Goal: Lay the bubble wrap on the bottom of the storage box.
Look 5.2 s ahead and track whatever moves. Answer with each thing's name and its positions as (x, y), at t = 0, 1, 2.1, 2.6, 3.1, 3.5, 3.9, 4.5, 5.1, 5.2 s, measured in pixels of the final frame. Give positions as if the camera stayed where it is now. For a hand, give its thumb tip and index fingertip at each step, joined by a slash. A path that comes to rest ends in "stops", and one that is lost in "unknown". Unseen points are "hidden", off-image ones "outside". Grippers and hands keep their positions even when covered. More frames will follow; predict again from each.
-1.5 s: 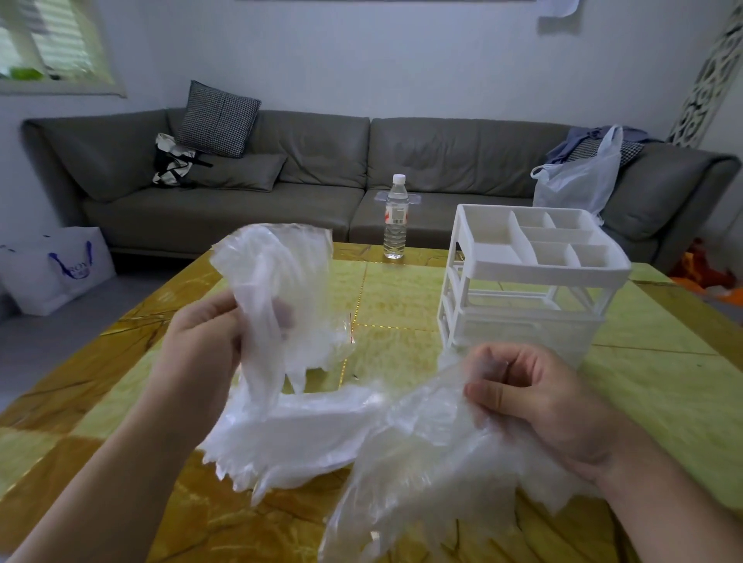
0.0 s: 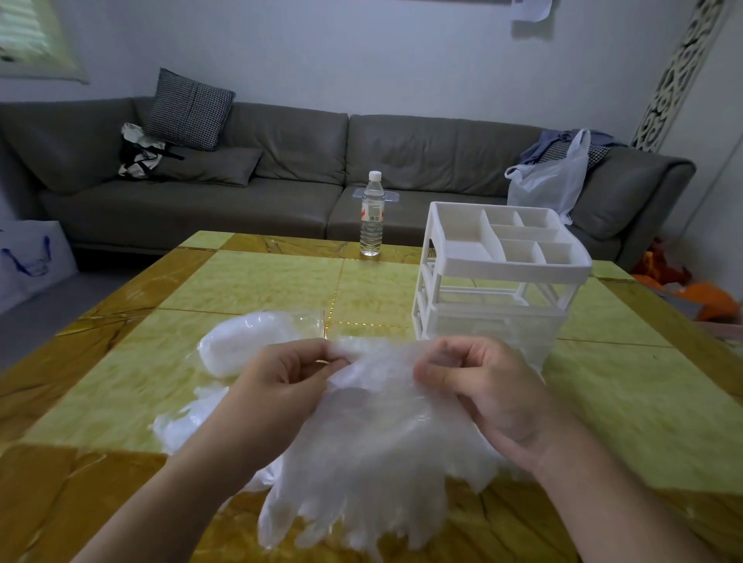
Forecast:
clear plastic gloves (bunch): (374, 441) (383, 433) (387, 434) (374, 425) (365, 434) (339, 416) (326, 407) (373, 478) (401, 494) (431, 501)
left hand: (346, 362)/(359, 368) (348, 381)/(366, 379) (363, 365)/(356, 377) (342, 364)/(348, 355) (341, 359)/(347, 378) (298, 322)/(310, 340) (299, 321)/(308, 340) (371, 405)/(385, 413) (387, 454)/(358, 450) (405, 462)/(386, 459)
right hand: (411, 378)/(414, 378) (428, 337)/(418, 371) (428, 355)/(429, 366) (437, 318)/(395, 361) (409, 380)/(422, 391) (430, 394)/(434, 403) (446, 368)/(444, 363) (397, 435)/(383, 399) (422, 442)/(447, 446) (433, 441)/(454, 450)

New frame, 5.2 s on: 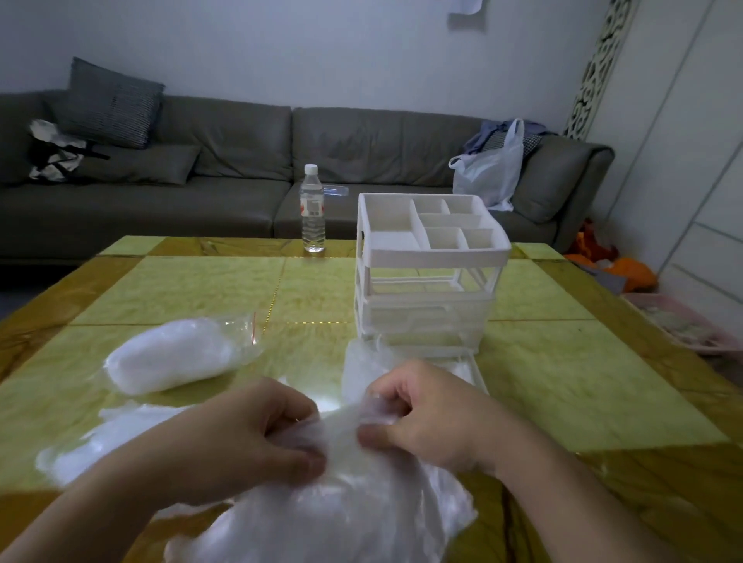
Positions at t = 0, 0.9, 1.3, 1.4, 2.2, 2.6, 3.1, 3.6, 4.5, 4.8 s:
clear plastic gloves (bunch): (348, 499) (488, 387) (500, 414) (456, 432) (453, 385) (472, 389) (472, 392) (450, 394) (356, 403) (356, 403)
left hand: (322, 462)/(302, 463) (425, 411)/(420, 378) (417, 417)/(418, 395) (422, 419)/(414, 390) (416, 419)/(397, 365) (408, 400)/(418, 367) (409, 414)/(419, 357) (365, 414)/(381, 420) (266, 414)/(258, 396) (250, 444)/(245, 423)
right hand: (353, 437)/(373, 443) (467, 368)/(470, 377) (433, 347)/(441, 335) (410, 362)/(432, 379) (420, 422)/(420, 368) (407, 408)/(422, 368) (442, 407)/(435, 379) (436, 418)/(430, 368) (413, 370)/(391, 366) (342, 398)/(322, 401)

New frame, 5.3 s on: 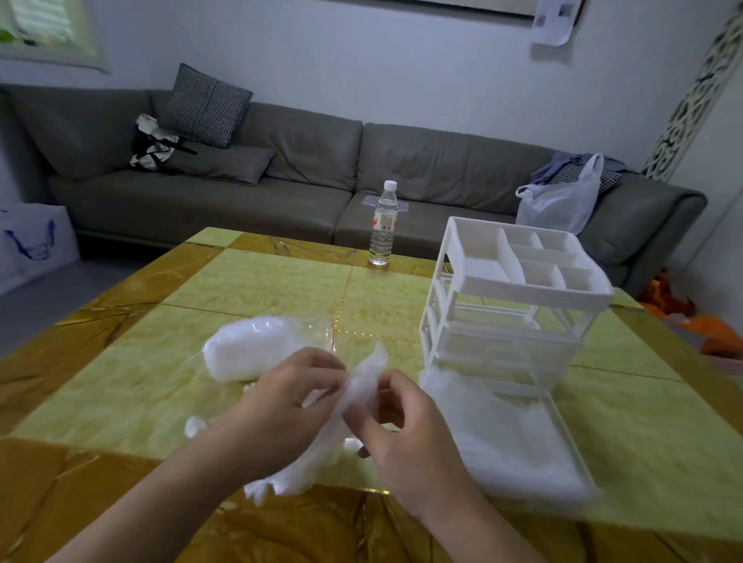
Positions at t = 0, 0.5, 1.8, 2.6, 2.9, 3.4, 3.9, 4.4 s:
clear plastic gloves (bunch): (331, 424) (333, 445) (407, 411) (399, 402) (421, 417) (420, 425) (428, 463) (421, 354)
left hand: (337, 391)/(356, 396) (348, 380)/(337, 404) (348, 334)/(353, 346) (366, 370)/(356, 391) (367, 364)/(356, 391) (377, 378)/(378, 392) (400, 411)/(395, 423) (376, 356)/(388, 362)
right hand: (344, 405)/(352, 404) (364, 401)/(370, 417) (431, 363)/(443, 384) (427, 374)/(428, 352) (439, 375)/(439, 391) (444, 382)/(423, 385) (445, 389)/(443, 386) (507, 314)/(457, 349)

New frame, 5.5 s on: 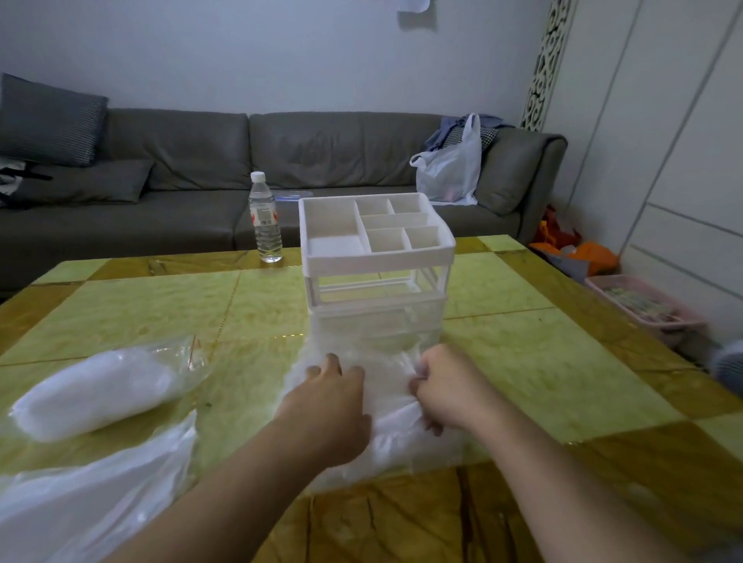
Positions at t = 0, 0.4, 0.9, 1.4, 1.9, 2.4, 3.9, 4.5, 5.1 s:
clear plastic gloves (bunch): (385, 400) (395, 411) (370, 407) (355, 399) (367, 404) (377, 410) (277, 446) stops
clear plastic gloves (bunch): hidden hidden hidden hidden hidden hidden (17, 522) (108, 498) (126, 492)
left hand: (369, 413)/(360, 375) (376, 429)/(353, 385) (383, 440)/(365, 384) (371, 441)/(365, 424) (372, 436)/(360, 384) (356, 416)/(360, 390) (254, 372)/(297, 350) (161, 520)/(145, 450) (137, 442)/(139, 463)
right hand: (425, 386)/(422, 401) (434, 385)/(430, 377) (373, 433)/(385, 397) (364, 443)/(379, 381) (366, 438)/(365, 375) (367, 439)/(377, 379) (394, 384)/(369, 365) (286, 422)/(255, 424) (145, 484)/(186, 441)

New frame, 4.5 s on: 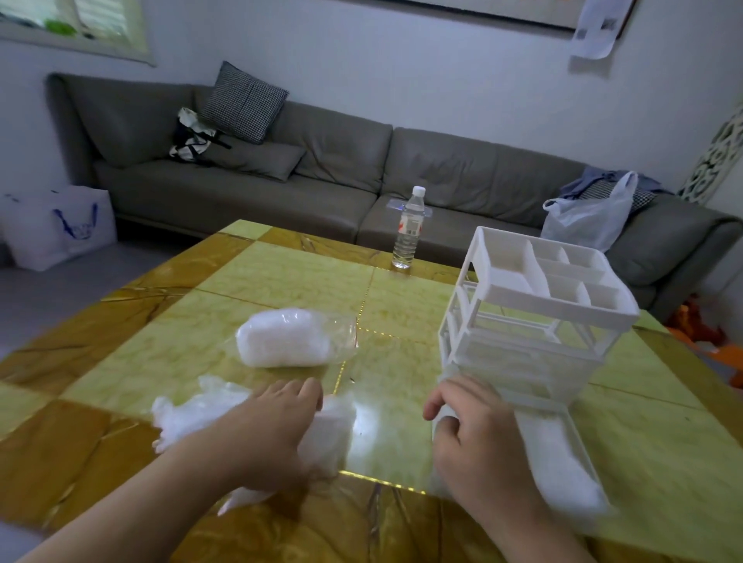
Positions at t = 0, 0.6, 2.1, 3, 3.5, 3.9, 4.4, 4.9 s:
clear plastic gloves (bunch): (316, 432) (324, 432) (356, 431) (343, 394) (321, 362) (337, 443) (341, 435) (330, 433)
left hand: (336, 465)/(327, 402) (326, 393)/(321, 411) (375, 440)/(358, 415) (326, 366)/(335, 373) (295, 345)/(300, 341) (318, 410)/(307, 423) (371, 449)/(334, 435) (312, 396)/(310, 410)
right hand: (460, 427)/(438, 419) (347, 432)/(358, 408) (373, 414)/(362, 419) (404, 394)/(396, 385) (381, 401)/(385, 418) (363, 458)/(363, 460) (367, 418)/(353, 423) (371, 467)/(377, 451)

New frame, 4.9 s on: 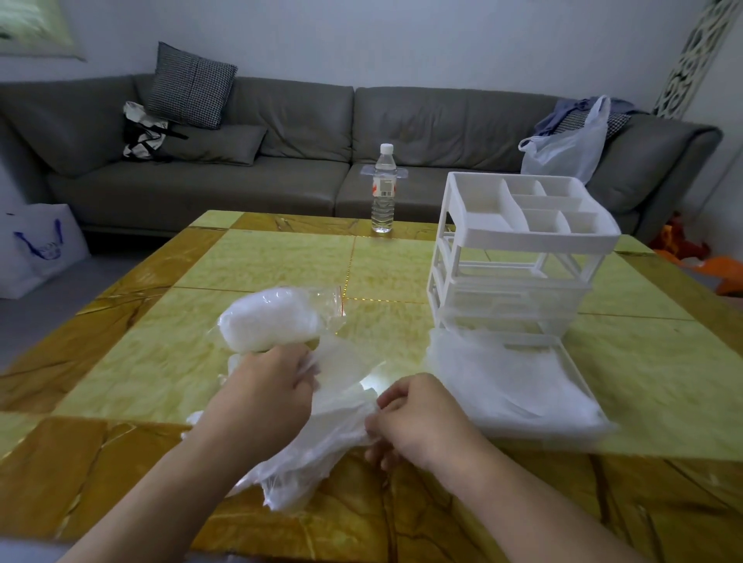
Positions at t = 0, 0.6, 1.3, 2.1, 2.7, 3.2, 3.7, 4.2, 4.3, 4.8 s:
clear plastic gloves (bunch): (325, 400) (332, 429) (303, 352) (349, 355) (361, 371) (366, 370) (364, 368) (373, 377) stops
left hand: (303, 369)/(304, 382) (329, 376)/(318, 396) (289, 315)/(307, 341) (296, 285)/(319, 292) (316, 307)/(324, 300) (332, 328)/(339, 324) (332, 331)/(342, 311) (338, 326)/(354, 321) (338, 323)/(360, 326) (333, 317)/(350, 325)
right hand: (374, 426)/(378, 410) (364, 371)/(364, 379) (340, 384)/(348, 364) (407, 293)/(414, 307) (387, 318)/(382, 305) (399, 306)/(419, 307) (398, 320)/(397, 296) (416, 300)/(408, 308) (422, 295)/(412, 309) (398, 309)/(400, 318)

